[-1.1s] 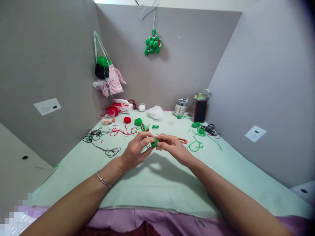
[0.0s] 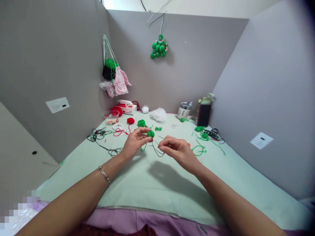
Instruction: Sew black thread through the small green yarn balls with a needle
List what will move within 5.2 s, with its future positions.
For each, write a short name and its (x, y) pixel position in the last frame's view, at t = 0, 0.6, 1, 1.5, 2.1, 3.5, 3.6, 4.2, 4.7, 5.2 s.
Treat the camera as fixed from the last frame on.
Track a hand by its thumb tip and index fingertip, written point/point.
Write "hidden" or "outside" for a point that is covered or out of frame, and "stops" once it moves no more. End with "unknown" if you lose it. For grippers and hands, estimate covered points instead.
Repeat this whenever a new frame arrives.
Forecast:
small green yarn ball: (151, 134) (153, 137) (155, 140) (156, 143) (159, 154) (155, 142) (155, 142) (156, 142) (156, 143) (158, 149)
needle with black thread: (157, 145) (158, 145) (158, 145) (160, 145) (181, 138) (162, 145) stops
left hand: (153, 138)/(150, 131) (154, 140)/(152, 135) (158, 143)/(154, 138) (160, 147)/(156, 142) (163, 158)/(161, 153) (156, 146)/(156, 139) (156, 146)/(156, 140) (158, 146)/(154, 140) (158, 147)/(156, 141) (157, 153)/(161, 146)
right hand: (160, 148)/(159, 151) (159, 146)/(159, 149) (158, 145)/(159, 147) (160, 143)/(160, 144) (183, 125)/(187, 131) (165, 144)/(162, 148) (164, 145)/(162, 148) (160, 144)/(161, 148) (160, 145)/(162, 148) (162, 145)/(162, 148)

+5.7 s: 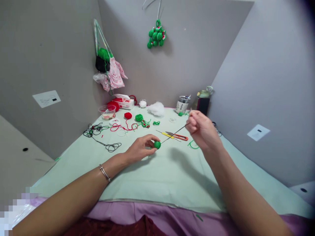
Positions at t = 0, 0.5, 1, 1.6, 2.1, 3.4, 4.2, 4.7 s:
small green yarn ball: (157, 145) (153, 136) (153, 137) (153, 138) (153, 139) (151, 139) (157, 138) (159, 143)
needle with black thread: (186, 125) (168, 131) (162, 136) (160, 137) (158, 139) (173, 137) (159, 138) (160, 148)
left hand: (156, 150)/(160, 143) (154, 137)/(155, 132) (155, 141)/(155, 134) (155, 142)/(153, 135) (156, 145)/(152, 138) (152, 141)/(151, 139) (152, 143)/(158, 133) (159, 150)/(161, 139)
right hand: (190, 114)/(191, 117) (171, 128)/(169, 130) (166, 134)/(163, 137) (163, 137)/(160, 139) (160, 138)/(158, 140) (175, 130)/(174, 136) (159, 140)/(157, 142) (162, 140)/(167, 151)

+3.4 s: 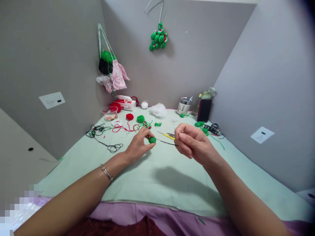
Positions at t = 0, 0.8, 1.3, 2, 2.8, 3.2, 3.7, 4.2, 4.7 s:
small green yarn ball: (152, 140) (159, 140) (160, 145) (152, 137) (148, 131) (151, 132) (152, 133) stops
needle with black thread: (175, 139) (161, 140) (161, 150) (176, 131) (174, 131) (158, 140) stops
left hand: (153, 143)/(152, 140) (154, 144)/(160, 135) (160, 151)/(162, 140) (151, 141)/(153, 134) (150, 135)/(148, 129) (153, 136)/(149, 130) (154, 138)/(149, 133) (154, 137)/(148, 134) (156, 139)/(152, 133)
right hand: (177, 132)/(176, 137) (161, 142)/(158, 143) (164, 142)/(169, 153) (184, 123)/(183, 112) (174, 132)/(172, 133) (159, 140)/(157, 141) (157, 142)/(156, 143) (157, 141)/(156, 141) (156, 141)/(156, 144)

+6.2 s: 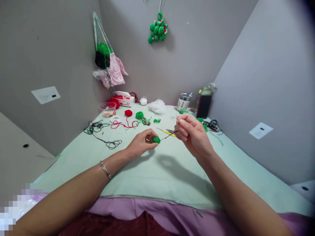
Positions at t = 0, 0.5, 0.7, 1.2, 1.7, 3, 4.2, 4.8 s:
small green yarn ball: (156, 140) (156, 139) (155, 137) (154, 137) (154, 139) (152, 132) (153, 133) (156, 137)
needle with black thread: (176, 127) (175, 125) (175, 123) (158, 139) (158, 139) (160, 135) stops
left hand: (157, 145)/(157, 140) (158, 144)/(157, 137) (158, 142)/(156, 135) (157, 141)/(154, 135) (156, 142)/(155, 138) (154, 136)/(154, 128) (156, 137)/(152, 131) (159, 140)/(156, 135)
right hand: (178, 121)/(178, 123) (178, 121)/(178, 123) (177, 121)/(176, 123) (159, 138)/(159, 140) (160, 142)/(159, 142) (164, 136)/(162, 139) (158, 137)/(159, 140) (160, 137)/(159, 138)

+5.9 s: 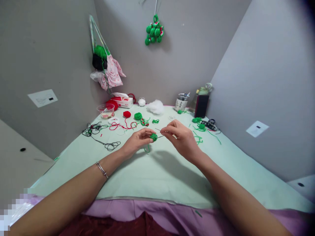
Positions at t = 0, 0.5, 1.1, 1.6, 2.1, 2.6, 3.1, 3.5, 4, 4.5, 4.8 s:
needle with black thread: (161, 133) (159, 136) (158, 137) (157, 137) (159, 138) (159, 138) (159, 139) (160, 140) (160, 139) (157, 141) (154, 137)
right hand: (164, 132)/(161, 134) (162, 135)/(160, 139) (161, 137)/(159, 140) (160, 138)/(157, 139) (163, 138)/(159, 140) (163, 137)/(159, 139) (161, 138)/(159, 141) (165, 138)/(159, 141) (162, 138)/(160, 140) (158, 140)/(157, 143) (158, 138)/(155, 140)

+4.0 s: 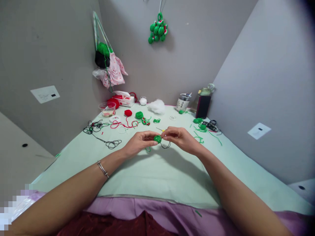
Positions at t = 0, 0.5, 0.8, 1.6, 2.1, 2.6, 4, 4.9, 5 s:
small green yarn ball: (157, 139) (155, 138) (154, 138) (152, 137) (152, 134) (153, 135) (154, 132) (155, 140) (156, 140)
needle with black thread: (161, 138) (158, 140) (156, 136) (172, 125) (160, 134) (159, 137) (159, 134) (159, 143) (158, 141)
left hand: (159, 143)/(161, 137) (160, 143)/(159, 139) (160, 142)/(158, 139) (157, 141)/(154, 137) (155, 138)/(153, 133) (155, 139)/(155, 133) (155, 136)/(154, 131) (159, 144)/(157, 140) (158, 144)/(158, 141)
right hand: (164, 137)/(162, 139) (160, 140)/(159, 142) (160, 137)/(156, 139) (173, 123)/(172, 124) (163, 134)/(160, 136) (163, 136)/(160, 140) (160, 136)/(159, 137) (157, 138)/(154, 140) (157, 136)/(156, 138)

